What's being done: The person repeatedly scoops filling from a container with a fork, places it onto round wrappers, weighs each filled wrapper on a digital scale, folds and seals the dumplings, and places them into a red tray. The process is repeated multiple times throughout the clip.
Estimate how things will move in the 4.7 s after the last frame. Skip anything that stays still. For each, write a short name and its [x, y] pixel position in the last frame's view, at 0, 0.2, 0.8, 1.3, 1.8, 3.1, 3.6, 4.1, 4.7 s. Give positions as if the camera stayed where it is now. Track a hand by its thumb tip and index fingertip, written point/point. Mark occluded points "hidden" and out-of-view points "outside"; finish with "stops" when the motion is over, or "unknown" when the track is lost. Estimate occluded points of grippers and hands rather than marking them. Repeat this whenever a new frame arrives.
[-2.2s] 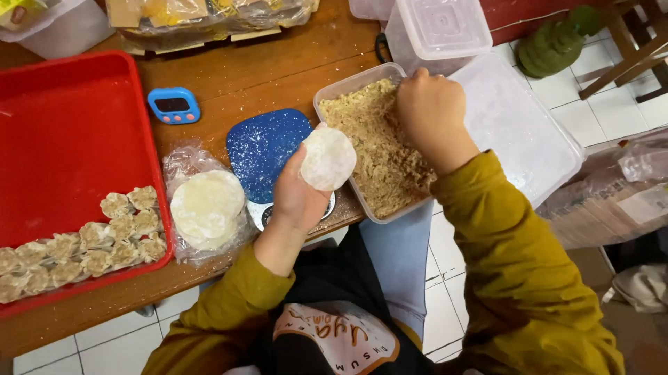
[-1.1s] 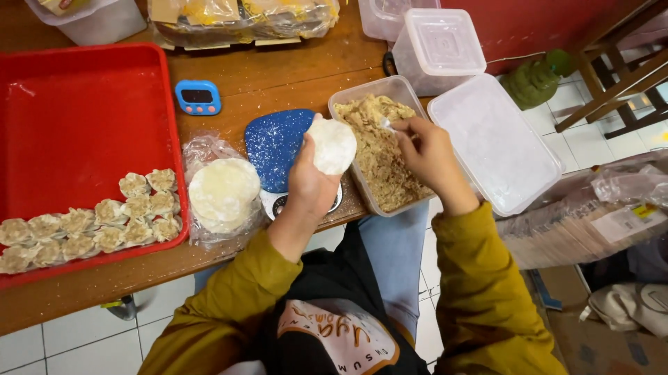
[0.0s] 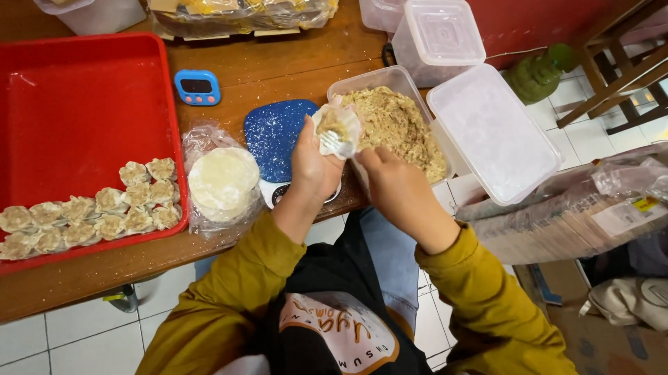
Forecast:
metal fork with pink handle: [350, 152] [353, 163] [376, 116] [374, 127] [385, 138] [458, 179] stops
round dumpling wrapper with filling: [336, 129] [325, 136] [297, 130] [291, 141] [291, 141] [369, 139] [382, 151] [388, 142] [389, 148]
left hand: [307, 113]/[335, 105] [297, 117]/[325, 106] [263, 114]/[283, 104] [251, 122]/[252, 104] [281, 142]/[262, 146] [381, 161]/[376, 119] [407, 186]/[404, 117] [412, 169]/[411, 123] [417, 167]/[420, 125]
right hand: [365, 169]/[365, 166] [383, 173]/[371, 172] [396, 128]/[388, 123] [397, 137]/[382, 126] [409, 145]/[395, 140] [397, 142]/[391, 128] [402, 160]/[404, 143] [404, 158]/[400, 157] [405, 162]/[402, 158]

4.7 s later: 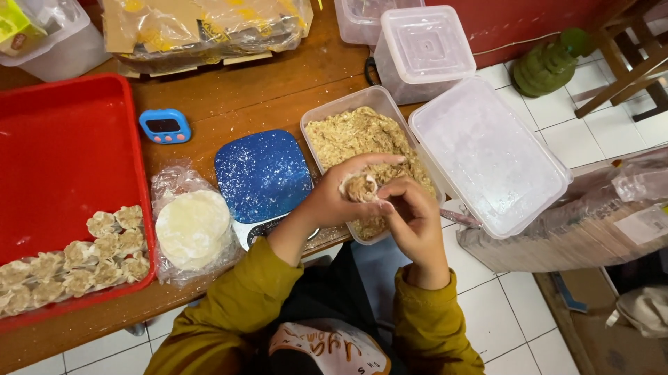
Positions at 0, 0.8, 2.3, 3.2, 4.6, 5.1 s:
metal fork with pink handle: [447, 214] [447, 214] [410, 195] [424, 199] [385, 200] [412, 195]
round dumpling wrapper with filling: [361, 187] [361, 187] [356, 184] [355, 189] [341, 184] [333, 183]
left hand: [391, 210]/[397, 157] [390, 224]/[402, 168] [388, 200]/[393, 166] [381, 205]/[368, 188] [362, 199]/[356, 185] [360, 197]/[348, 187]
right hand: [381, 200]/[380, 194] [378, 203]/[376, 182] [400, 201]/[399, 183] [454, 215]/[443, 204] [408, 212]/[403, 217] [433, 207]/[432, 205]

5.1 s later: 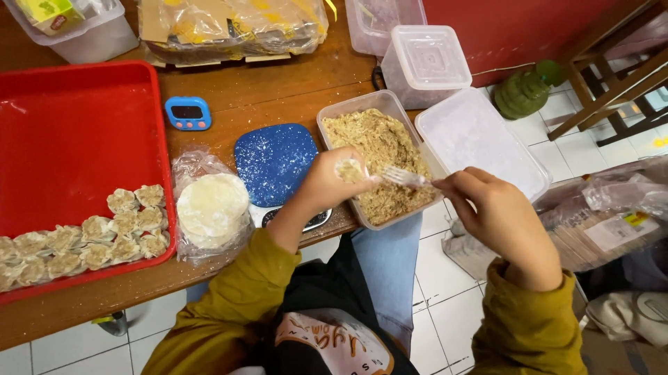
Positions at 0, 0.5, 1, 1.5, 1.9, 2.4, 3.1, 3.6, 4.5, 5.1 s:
metal fork with pink handle: [423, 182] [454, 204] [454, 204] [454, 204] [454, 204] [454, 204] [454, 204] [423, 194] [489, 209] [451, 200]
round dumpling wrapper with filling: [350, 171] [335, 154] [147, 197] [84, 211] [90, 210] [98, 208] stops
round dumpling wrapper with filling: [213, 209] [213, 209] [213, 209] [213, 209] [213, 209] [217, 206] [265, 196] [338, 178] [379, 182] [371, 173]
left hand: [374, 185]/[363, 175] [304, 131]/[331, 130] [58, 211]/[108, 163] outside [10, 249]/[51, 200] [110, 212]/[144, 183] [236, 189]/[263, 160] [315, 158]/[338, 146] [358, 154]/[385, 143] [339, 144]/[379, 138]
right hand: [443, 192]/[441, 191] [359, 181]/[341, 148] [137, 221]/[123, 206] [86, 226]/[101, 215] [180, 181]/[188, 176] [224, 216]/[228, 208] [288, 210]/[273, 198] [422, 199]/[421, 196] [391, 162]/[396, 154] [394, 186]/[381, 177]

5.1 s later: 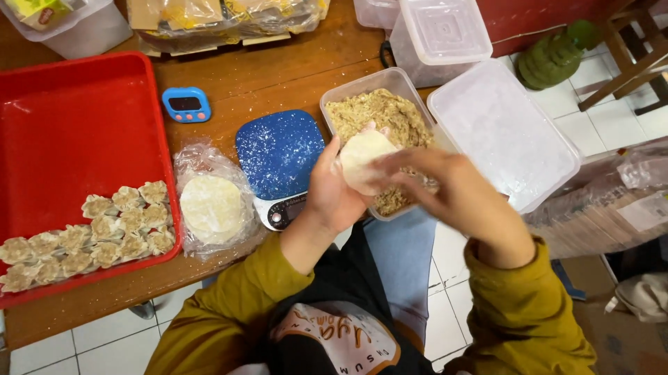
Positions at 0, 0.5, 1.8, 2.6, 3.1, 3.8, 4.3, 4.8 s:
metal fork with pink handle: [458, 188] [432, 182] [373, 148] [409, 140] [387, 158] [391, 149] stops
round dumpling wrapper with filling: [367, 162] [342, 156] [331, 172] [337, 146] [353, 147] [339, 141] [347, 145] [349, 148]
left hand: [335, 131]/[378, 124] [319, 139]/[343, 120] [309, 150]/[335, 140] [310, 133]/[336, 116] [325, 128]/[358, 119] [306, 130]/[335, 112] [315, 131]/[345, 116] [318, 135]/[348, 125]
right hand: [390, 177]/[377, 168] [443, 182]/[440, 176] [377, 158]/[373, 151] [418, 150]/[413, 145] [399, 166]/[394, 171] [412, 173]/[403, 161] [399, 171]/[389, 161] [403, 168]/[393, 163]

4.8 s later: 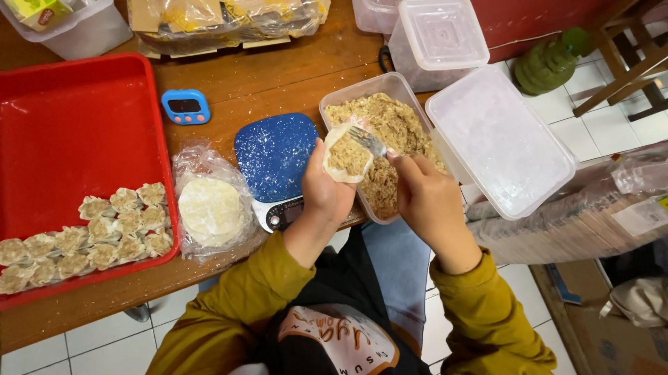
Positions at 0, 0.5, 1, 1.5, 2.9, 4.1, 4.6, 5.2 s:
metal fork with pink handle: [386, 152] [405, 123] [366, 147] [381, 159] [366, 144] [383, 159] [387, 147] [360, 148]
round dumpling wrapper with filling: [349, 152] [342, 153] [282, 153] [282, 168] [226, 138] [341, 152] [335, 156] [285, 152]
left hand: [317, 139]/[347, 128] [308, 137]/[338, 124] [248, 140]/[241, 129] [239, 159]/[249, 137] [181, 139]/[204, 120] [311, 143]/[338, 130] [301, 149]/[324, 137] [268, 149]/[245, 124]
right hand: [402, 172]/[393, 167] [414, 148]/[413, 135] [375, 175]/[380, 161] [398, 182]/[396, 170] [384, 170]/[378, 157] [397, 186]/[387, 174] [407, 175]/[391, 162] [371, 172]/[368, 161]

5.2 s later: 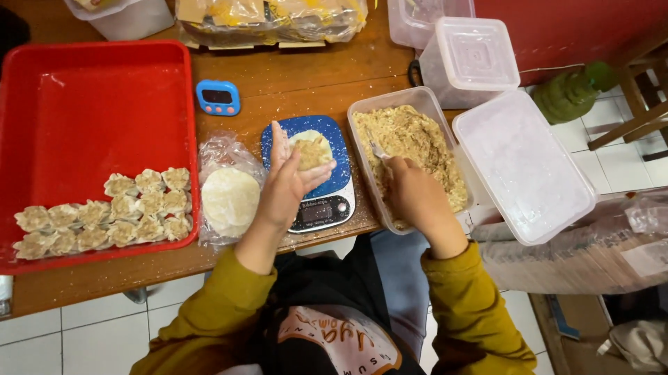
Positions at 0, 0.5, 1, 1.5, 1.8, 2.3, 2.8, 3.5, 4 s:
metal fork with pink handle: [383, 157] [406, 175] [400, 171] [417, 184] [424, 187] [490, 216] stops
round dumpling wrapper with filling: [310, 152] [308, 155] [308, 155] [293, 150] [282, 131] [410, 161] [396, 159] [412, 174] [406, 179]
left hand: [296, 148]/[276, 121] [268, 155]/[268, 140] [295, 169]/[281, 169] [283, 153]/[285, 148] [248, 120]/[258, 105] [375, 155]/[385, 106] [425, 187]/[421, 137] [432, 209]/[436, 146] [428, 209]/[433, 161]
right hand: [390, 182]/[388, 170] [429, 193]/[420, 185] [418, 197]/[411, 183] [444, 204]/[429, 194] [436, 195]/[423, 186] [439, 147]/[414, 139] [424, 169]/[419, 151] [432, 194]/[435, 189] [421, 198]/[421, 188]

